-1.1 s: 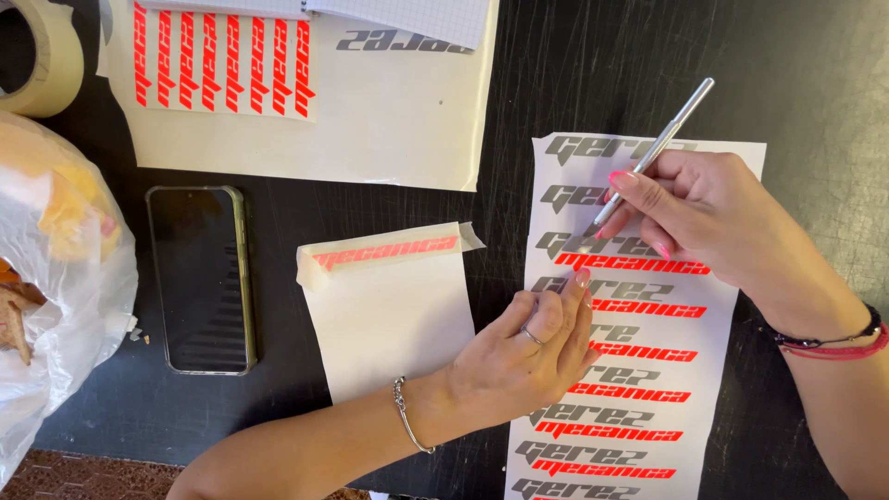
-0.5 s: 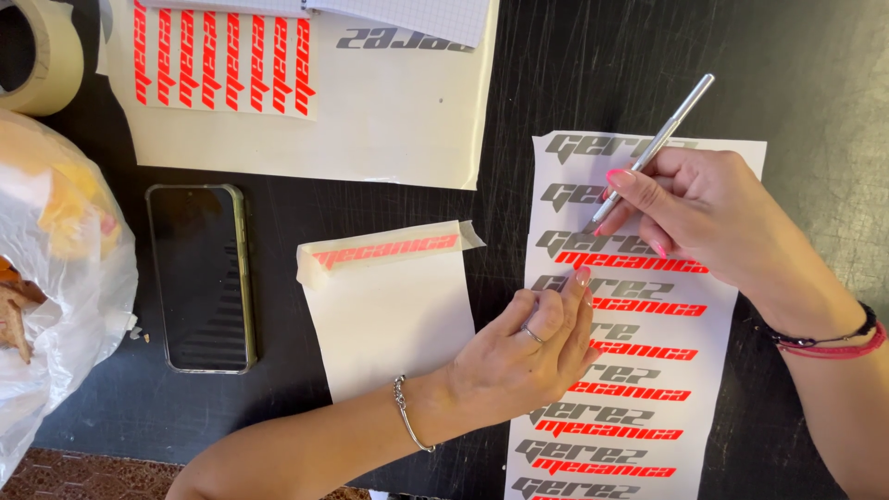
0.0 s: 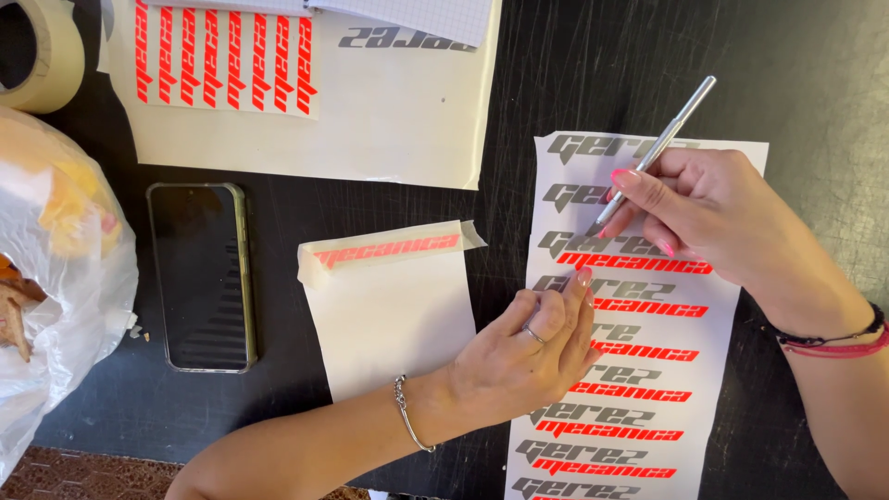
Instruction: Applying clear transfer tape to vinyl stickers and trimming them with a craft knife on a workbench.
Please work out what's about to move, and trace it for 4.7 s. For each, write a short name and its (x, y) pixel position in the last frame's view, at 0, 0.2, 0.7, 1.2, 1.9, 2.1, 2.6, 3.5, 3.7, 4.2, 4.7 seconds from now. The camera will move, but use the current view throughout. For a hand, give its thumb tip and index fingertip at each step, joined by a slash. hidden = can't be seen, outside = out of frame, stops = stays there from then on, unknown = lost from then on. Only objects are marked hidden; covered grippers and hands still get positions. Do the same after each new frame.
silver craft knife: (647, 160) (650, 158) (648, 159) (649, 156) (649, 157) (650, 156) (649, 156) (669, 149) stops
left hand: (606, 351)/(588, 292) (605, 350)/(588, 293) (607, 349)/(587, 294) (606, 348)/(588, 293) (604, 347)/(589, 293) (604, 346)/(588, 294) (597, 342)/(583, 277) (595, 333)/(573, 288) stops
right hand: (613, 175)/(619, 221) (615, 173)/(624, 222) (613, 175)/(619, 222) (613, 173)/(621, 220) (612, 173)/(620, 221) (614, 175)/(620, 220) (613, 176)/(620, 217) (631, 168)/(636, 207) stops

